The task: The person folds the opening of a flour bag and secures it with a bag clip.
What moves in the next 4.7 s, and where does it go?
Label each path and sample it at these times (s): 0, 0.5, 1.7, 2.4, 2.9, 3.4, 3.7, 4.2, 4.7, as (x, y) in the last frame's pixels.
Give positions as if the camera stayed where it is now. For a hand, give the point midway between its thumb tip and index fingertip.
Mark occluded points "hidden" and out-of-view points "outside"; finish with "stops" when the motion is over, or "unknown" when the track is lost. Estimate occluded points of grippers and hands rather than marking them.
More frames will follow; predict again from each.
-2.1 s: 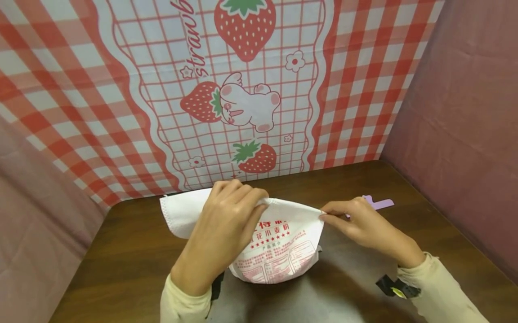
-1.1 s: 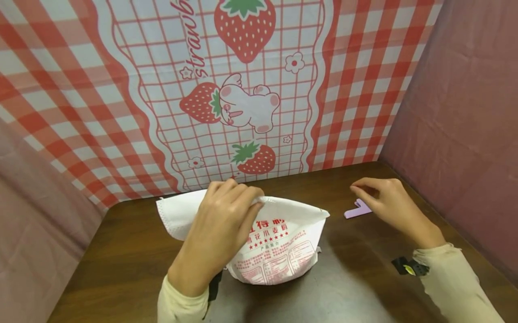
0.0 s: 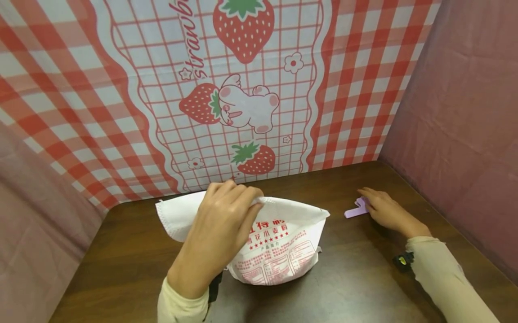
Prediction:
purple bag clip: (363, 207) (366, 210) (381, 216) (363, 205) (358, 218) (353, 228) (336, 242) hidden hidden
right hand: (365, 198) (371, 206) (377, 210) (366, 205) (367, 215) (372, 227) (365, 231) (351, 230) (342, 211)

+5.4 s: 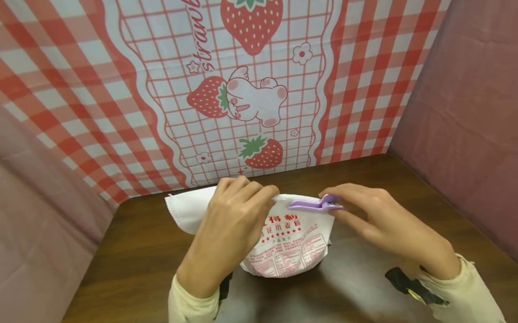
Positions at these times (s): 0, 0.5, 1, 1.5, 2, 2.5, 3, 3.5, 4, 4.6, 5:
purple bag clip: (317, 205) (310, 205) (325, 192) (337, 185) (347, 180) (344, 182) (318, 183) (312, 190) (313, 194) stops
right hand: (331, 207) (323, 204) (339, 198) (353, 190) (358, 190) (361, 191) (336, 190) (328, 191) (329, 196) stops

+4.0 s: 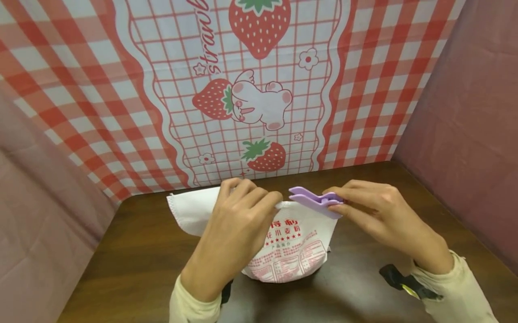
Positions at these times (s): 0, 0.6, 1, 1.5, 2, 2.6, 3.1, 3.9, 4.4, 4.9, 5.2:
white flour bag with red print: (274, 234) (275, 234) (275, 235) (275, 234) (276, 235) (277, 234) (278, 234) (279, 233) (282, 230) (280, 227) (275, 222)
purple bag clip: (316, 201) (316, 203) (315, 204) (314, 206) (311, 209) (308, 210) (308, 210) (307, 208) (309, 202) stops
right hand: (331, 204) (334, 205) (332, 207) (332, 209) (327, 212) (324, 213) (323, 211) (323, 209) (324, 198) stops

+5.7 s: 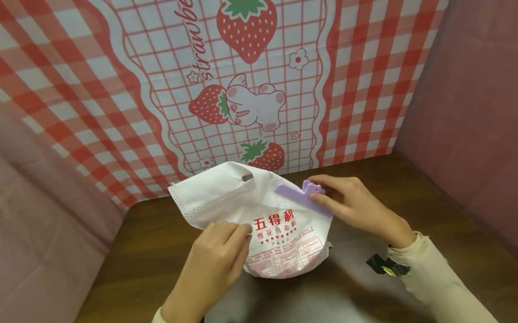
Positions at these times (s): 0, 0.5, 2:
left hand: (255, 233) (245, 264) (264, 252)
right hand: (314, 190) (314, 192) (314, 235)

